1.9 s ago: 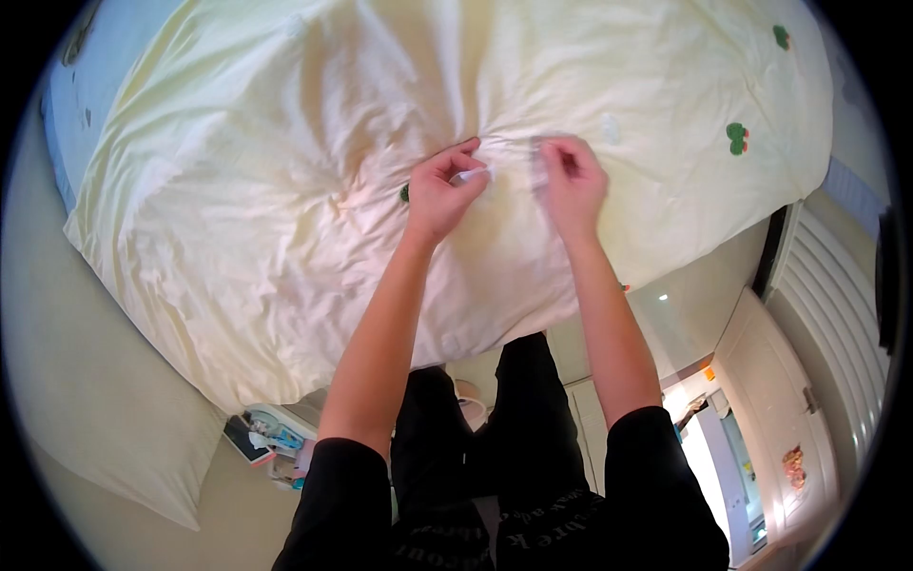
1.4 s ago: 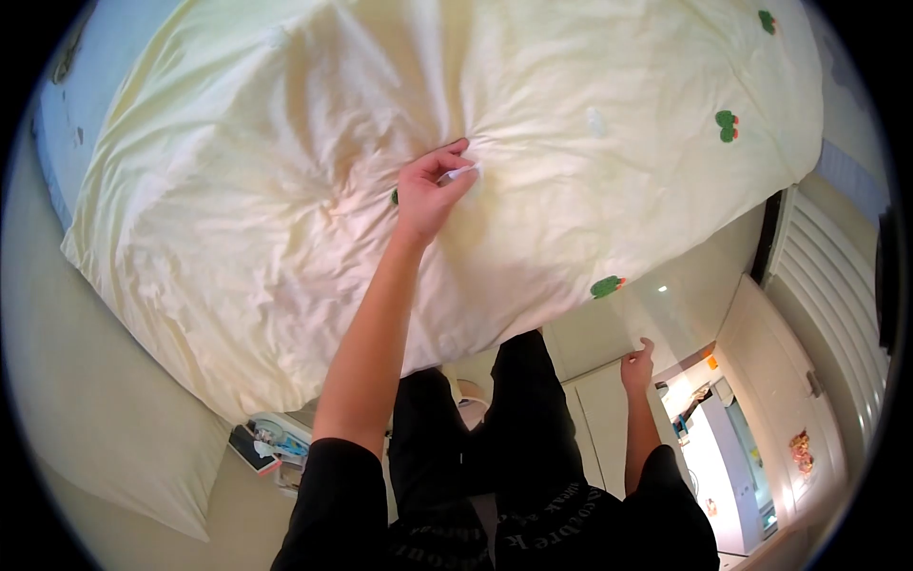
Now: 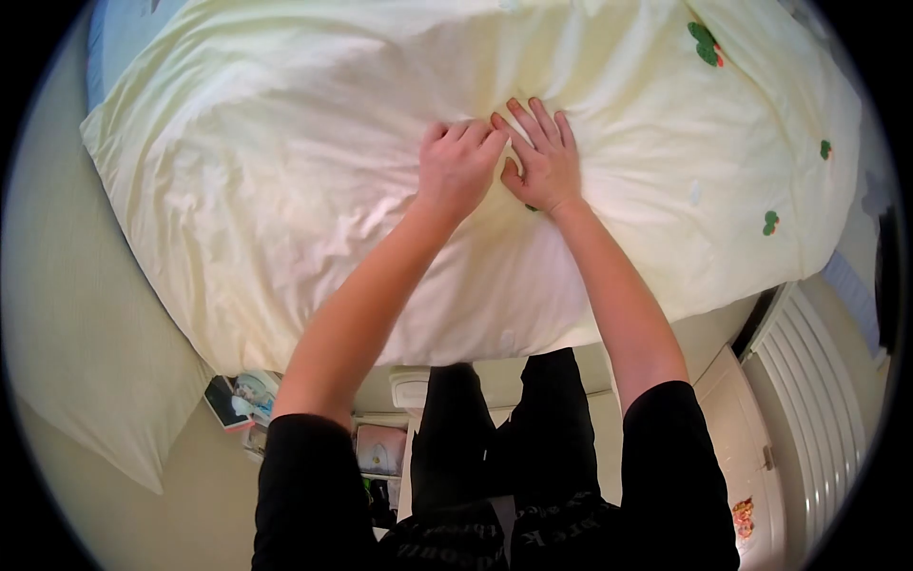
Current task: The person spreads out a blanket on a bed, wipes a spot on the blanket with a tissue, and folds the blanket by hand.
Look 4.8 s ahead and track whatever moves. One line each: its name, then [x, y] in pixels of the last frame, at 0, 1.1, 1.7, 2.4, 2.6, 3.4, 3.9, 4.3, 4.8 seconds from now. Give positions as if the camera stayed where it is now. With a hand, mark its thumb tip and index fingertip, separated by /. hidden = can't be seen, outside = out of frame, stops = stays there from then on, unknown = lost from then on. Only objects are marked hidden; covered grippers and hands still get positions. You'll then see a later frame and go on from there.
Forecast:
left hand: [483, 152]/[492, 145] [478, 166]/[480, 163] [458, 197]/[459, 193] [505, 151]/[509, 146] [471, 188]/[473, 184] [492, 170]/[500, 169] [493, 164]/[499, 161] [502, 151]/[510, 148] [498, 153]/[506, 151]

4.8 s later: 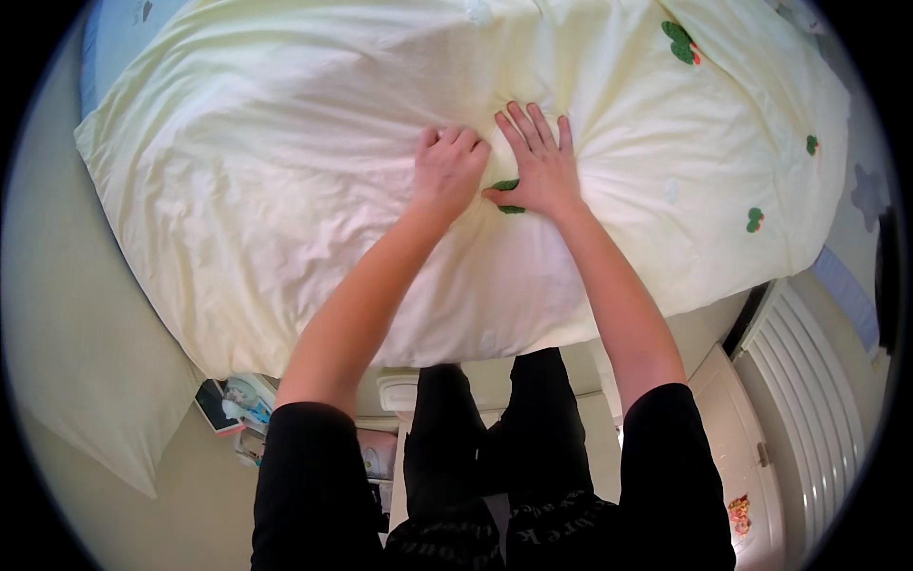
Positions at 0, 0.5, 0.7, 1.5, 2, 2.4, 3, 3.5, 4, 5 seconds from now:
crumpled white tissue: hidden [405, 201] [450, 231] [483, 171] [476, 142] [469, 177] [458, 175] [499, 225] [371, 385] [270, 411]
left hand: [473, 156]/[481, 154] [413, 201]/[410, 189] [459, 227]/[456, 215] unknown

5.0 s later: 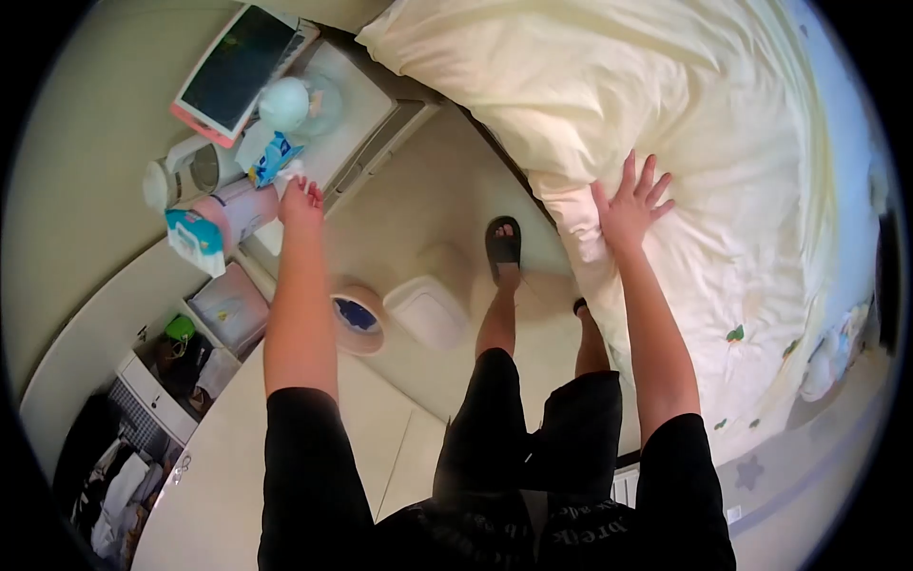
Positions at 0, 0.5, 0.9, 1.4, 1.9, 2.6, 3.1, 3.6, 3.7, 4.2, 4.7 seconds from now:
pale yellow blanket with green patches: [671, 171] [671, 171] [673, 251] [699, 329] [705, 346] [711, 344] [714, 387] [718, 397] [719, 393] [718, 398] [728, 396]
crumpled white tissue: [292, 171] [328, 175] hidden hidden hidden hidden hidden hidden hidden hidden hidden
left hand: [296, 175]/[299, 177] [478, 203]/[448, 166] [649, 268]/[664, 237] [681, 305]/[698, 285] [691, 386]/[706, 372] [687, 381]/[701, 364] [693, 387]/[710, 372] [685, 455]/[696, 446] [684, 455]/[695, 446] [695, 449]/[709, 441] [716, 421]/[730, 410]
right hand: [593, 184]/[631, 154] [595, 181]/[631, 150] [651, 297]/[674, 274] [681, 418]/[695, 417] [685, 413]/[700, 407] [696, 404]/[709, 393] [702, 458]/[709, 463] [684, 465]/[675, 455] [680, 464]/[673, 450] [681, 465]/[679, 466] [697, 472]/[695, 475]

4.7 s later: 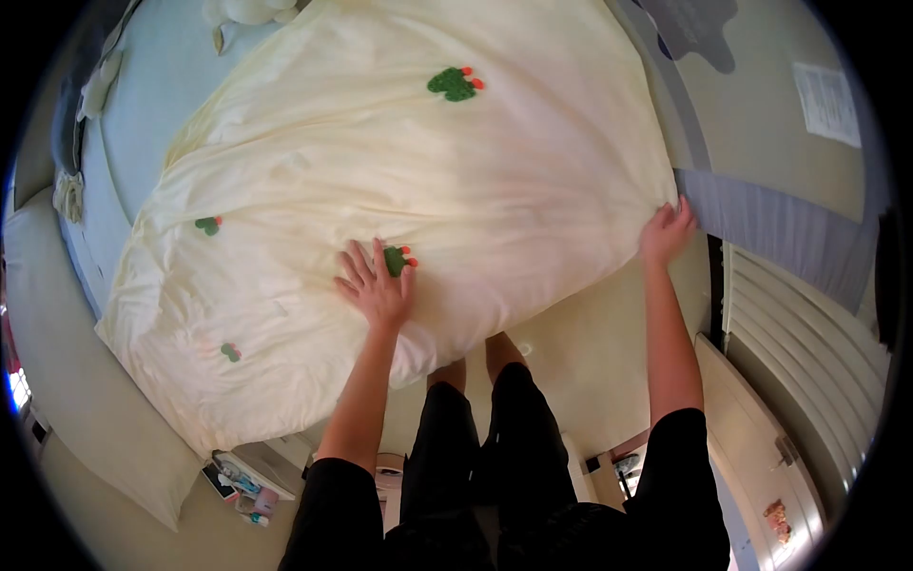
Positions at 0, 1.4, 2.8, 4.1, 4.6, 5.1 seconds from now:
pale yellow blanket with green patches: [392, 207] [357, 138] [439, 117] [349, 207] [332, 199] [354, 170]
left hand: [405, 264]/[373, 238] [217, 125]/[213, 124] [405, 35]/[388, 8] [440, 258]/[445, 245] [443, 219]/[431, 185] [534, 117]/[517, 117]
right hand: [667, 200]/[681, 198] outside [651, 173]/[661, 158] [550, 216]/[560, 197] [478, 6]/outside outside

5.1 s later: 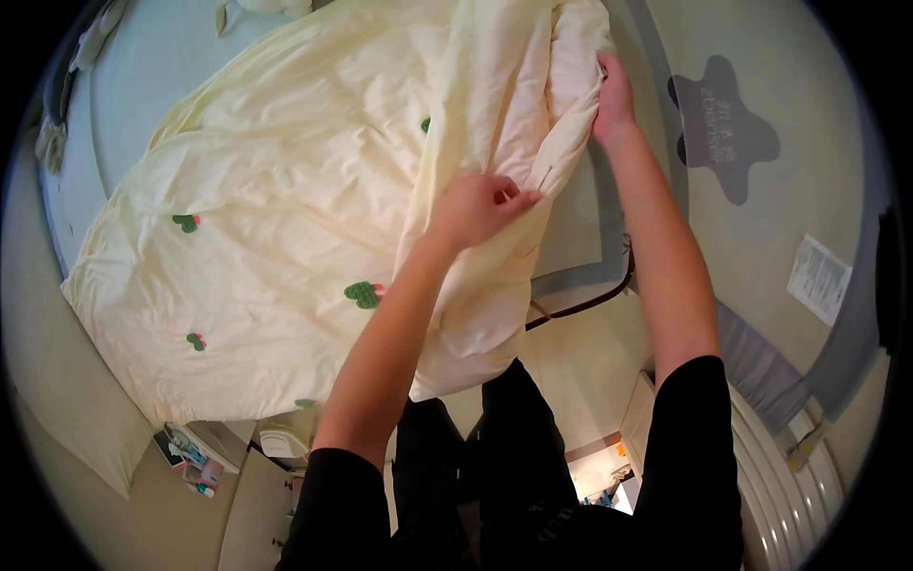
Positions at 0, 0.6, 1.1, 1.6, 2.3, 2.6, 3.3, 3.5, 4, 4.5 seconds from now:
pale yellow blanket with green patches: [342, 214] [339, 210] [308, 226] [301, 233] [269, 275] [191, 345] [228, 323] [242, 317] [253, 324] [255, 338]
left hand: [531, 202]/[513, 192] [500, 251]/[479, 231] [418, 254]/[410, 250] [444, 303]/[402, 283] [429, 363]/[419, 323] [287, 422]/[276, 400] [292, 398]/[273, 385] [308, 414]/[305, 402] [302, 404]/[309, 402] [287, 404]/[289, 403]
right hand: [584, 56]/[577, 48] [594, 5]/[587, 6] [428, 38]/[442, 5] [436, 57]/[474, 3] [435, 22]/[446, 10] [144, 151]/[156, 117] [333, 222]/[347, 188] [364, 275]/[387, 251] [411, 352]/[423, 341] [405, 353]/[419, 343]

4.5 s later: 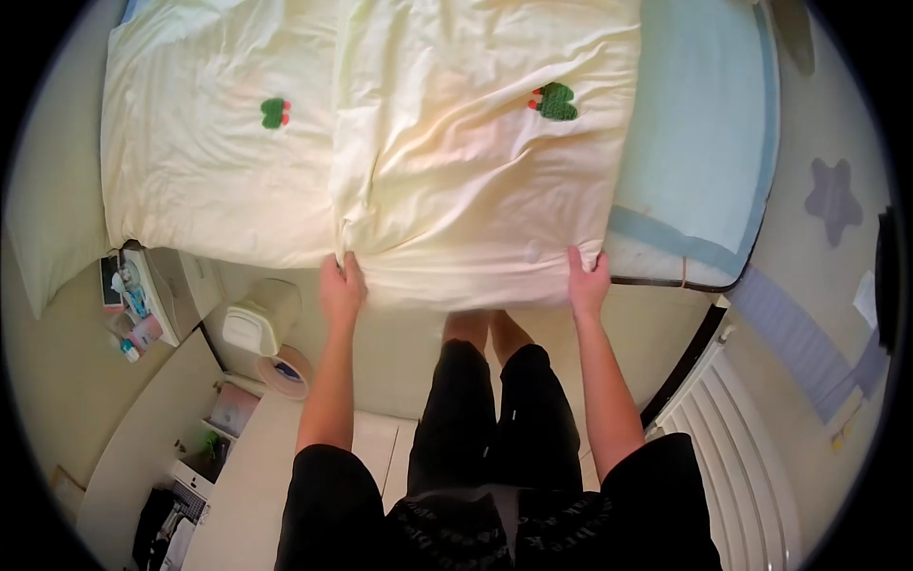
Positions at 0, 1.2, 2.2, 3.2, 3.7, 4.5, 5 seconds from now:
pale yellow blanket with green patches: [378, 143] [326, 101] [339, 58] [349, 65] [361, 70] [443, 134] [416, 113]
left hand: [351, 257]/[346, 261] [343, 25]/[345, 39] outside outside outside [583, 102]/[587, 66] [570, 75]/[585, 41]
right hand: [575, 247]/[584, 247] [559, 187]/[597, 187] [332, 229]/[354, 213] [309, 250]/[318, 235] [308, 248]/[325, 233] [543, 336]/[536, 327] [506, 330]/[497, 329]

